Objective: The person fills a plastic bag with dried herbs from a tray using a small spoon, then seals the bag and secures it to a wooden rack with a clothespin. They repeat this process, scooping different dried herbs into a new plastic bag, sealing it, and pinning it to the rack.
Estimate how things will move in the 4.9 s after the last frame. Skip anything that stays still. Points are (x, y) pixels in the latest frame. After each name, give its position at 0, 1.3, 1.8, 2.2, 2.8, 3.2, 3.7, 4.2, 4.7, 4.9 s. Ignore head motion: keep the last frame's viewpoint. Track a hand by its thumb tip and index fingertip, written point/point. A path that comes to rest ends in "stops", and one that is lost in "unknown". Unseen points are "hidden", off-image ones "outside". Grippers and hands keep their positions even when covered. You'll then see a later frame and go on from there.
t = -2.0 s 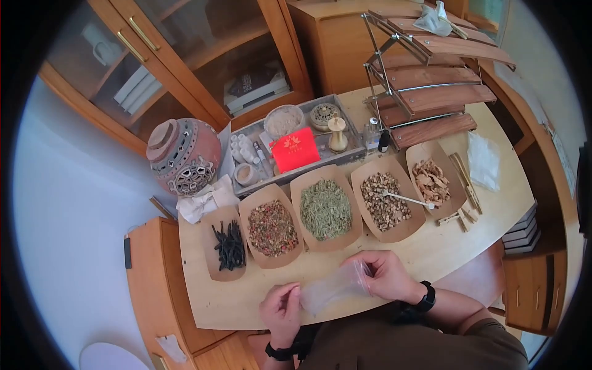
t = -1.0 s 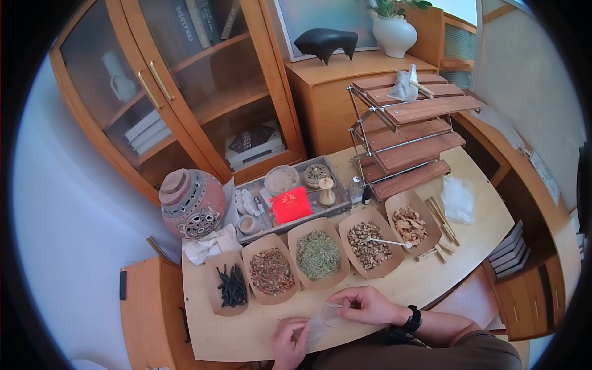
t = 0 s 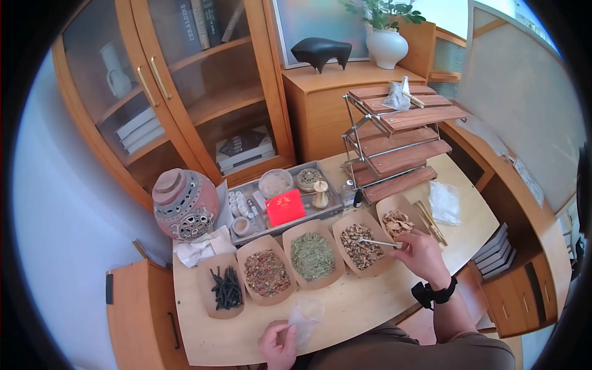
small clear zip bag: (304, 319) (306, 319) (307, 319) (306, 319) (311, 309) stops
small long-handled spoon: (378, 243) (395, 230) (391, 245) (396, 238) (348, 231) (340, 240) (345, 249) (341, 246) (340, 249) (333, 241)
left hand: (290, 327)/(288, 324) (293, 327)/(290, 326) (293, 327)/(291, 326) (294, 326)/(290, 325) (300, 318)/(296, 315) stops
right hand: (393, 255)/(397, 241) (409, 230)/(408, 226) (408, 238)/(407, 233) (409, 232)/(408, 229) (360, 217)/(354, 219) (350, 233)/(347, 230) (351, 249)/(349, 248) (348, 245)/(342, 241) stops

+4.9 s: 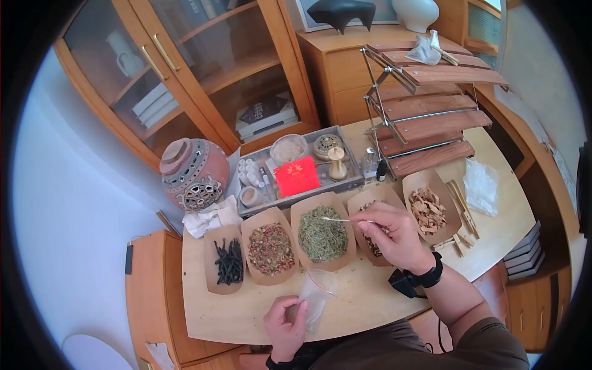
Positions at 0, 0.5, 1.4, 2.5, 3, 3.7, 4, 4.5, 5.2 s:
small long-handled spoon: (343, 219) (341, 237) (337, 247) (350, 234) stops
right hand: (360, 228)/(353, 219) (357, 245)/(347, 240) (353, 258)/(344, 250) (363, 233)/(359, 233) (356, 237)/(350, 228) (357, 235)/(352, 228) (355, 238)/(352, 231) (355, 240)/(351, 236) (357, 235)/(353, 233)

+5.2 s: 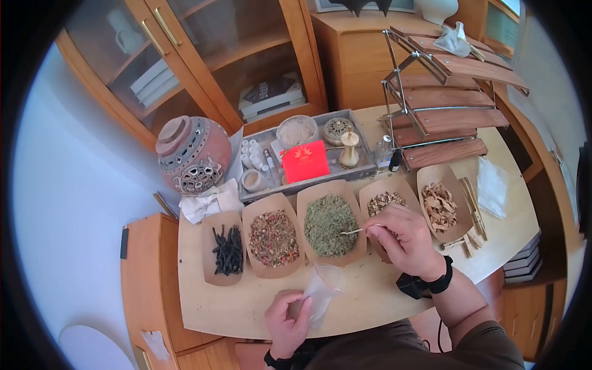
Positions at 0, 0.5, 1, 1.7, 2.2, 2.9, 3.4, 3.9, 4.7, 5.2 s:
small long-handled spoon: (360, 230) (357, 231) (366, 217) (359, 217) (341, 225) (355, 228) (354, 229) (350, 230) (343, 231) (344, 225)
right hand: (371, 231)/(368, 228) (370, 232)/(367, 227) (384, 216)/(378, 212) (374, 213)/(366, 208) (360, 225)/(355, 222) (368, 229)/(364, 225) (368, 229)/(363, 226) (364, 229)/(358, 228) (360, 235)/(353, 231) (366, 224)/(357, 220)

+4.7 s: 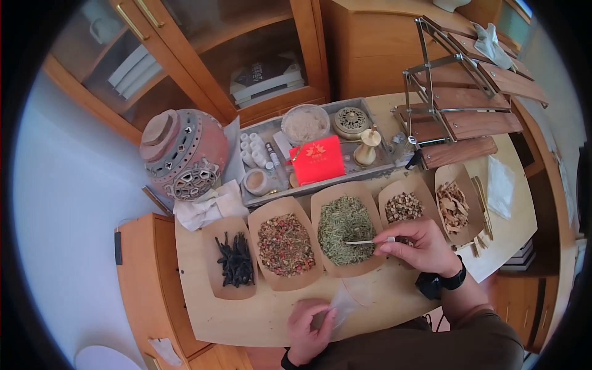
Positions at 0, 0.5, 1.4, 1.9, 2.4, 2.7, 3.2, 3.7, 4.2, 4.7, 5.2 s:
small clear zip bag: (349, 302) (340, 299) (330, 298) (332, 296) (329, 296) (334, 299) stops
small long-handled spoon: (366, 242) (368, 237) (375, 254) (379, 248) (397, 258) (391, 273) (375, 258) (382, 272) (366, 265) (375, 257) (379, 253)
left hand: (335, 311)/(329, 307) (327, 309)/(321, 306) (320, 307)/(310, 293) (321, 301)/(316, 297) (317, 297)/(314, 296) (319, 303)/(314, 299) (321, 304)/(318, 300) stops
right hand: (384, 247)/(376, 242) (392, 236)/(381, 231) (386, 265)/(382, 257) (398, 255)/(391, 247) (416, 265)/(408, 258) (398, 284)/(397, 276) (386, 273)/(382, 261) (403, 280)/(399, 275) (374, 280)/(372, 270) (389, 272)/(384, 263) (397, 269)/(391, 259)

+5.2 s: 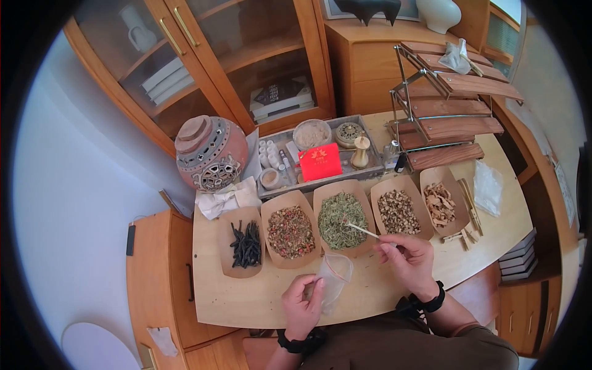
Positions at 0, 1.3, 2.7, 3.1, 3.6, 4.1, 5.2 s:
small clear zip bag: (333, 278) hidden (333, 278) (333, 280) (327, 285) (414, 276) (474, 197)
small long-handled spoon: (367, 232) (362, 248) (363, 246) (361, 237) (357, 241) (436, 239) (513, 215)
right hand: (384, 247)/(379, 238) (385, 261)/(379, 255) (378, 259)/(375, 251) (378, 256)/(374, 248) (376, 265)/(373, 254) (432, 281)/(439, 255) (508, 214)/(509, 207)

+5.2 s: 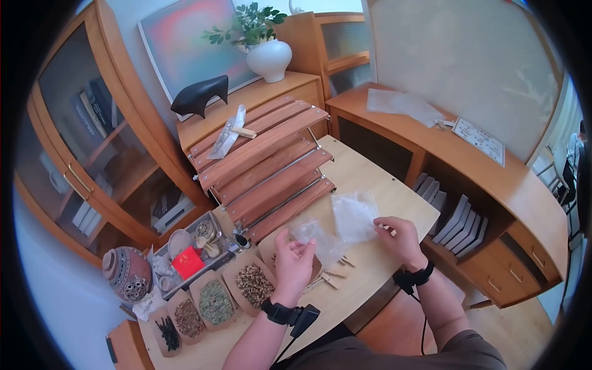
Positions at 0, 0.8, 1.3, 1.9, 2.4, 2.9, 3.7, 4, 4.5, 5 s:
small long-handled spoon: (386, 228) (324, 248) (206, 304) (170, 360) (173, 321) (177, 329) (179, 324) (180, 326) (178, 324) (176, 322)
larger clear plastic bag: (354, 216) (295, 292) (218, 329) outside (188, 351) (184, 349) (189, 354) (202, 359) (196, 354) (202, 359)
left hand: (310, 242)/(290, 231) (278, 297)/(286, 294) (225, 335)/(226, 340) outside outside (186, 357)/(175, 348) (211, 367)/(182, 352) (214, 360)/(181, 351) (206, 355)/(177, 347) (216, 361)/(184, 347)
right hand: (378, 229)/(376, 223) (335, 302)/(330, 285) (232, 358)/(220, 328) outside/(184, 364) (199, 345)/(186, 337) (213, 354)/(191, 345) (209, 342)/(190, 334) (208, 343)/(191, 334) (206, 348)/(189, 335) (201, 351)/(186, 333)

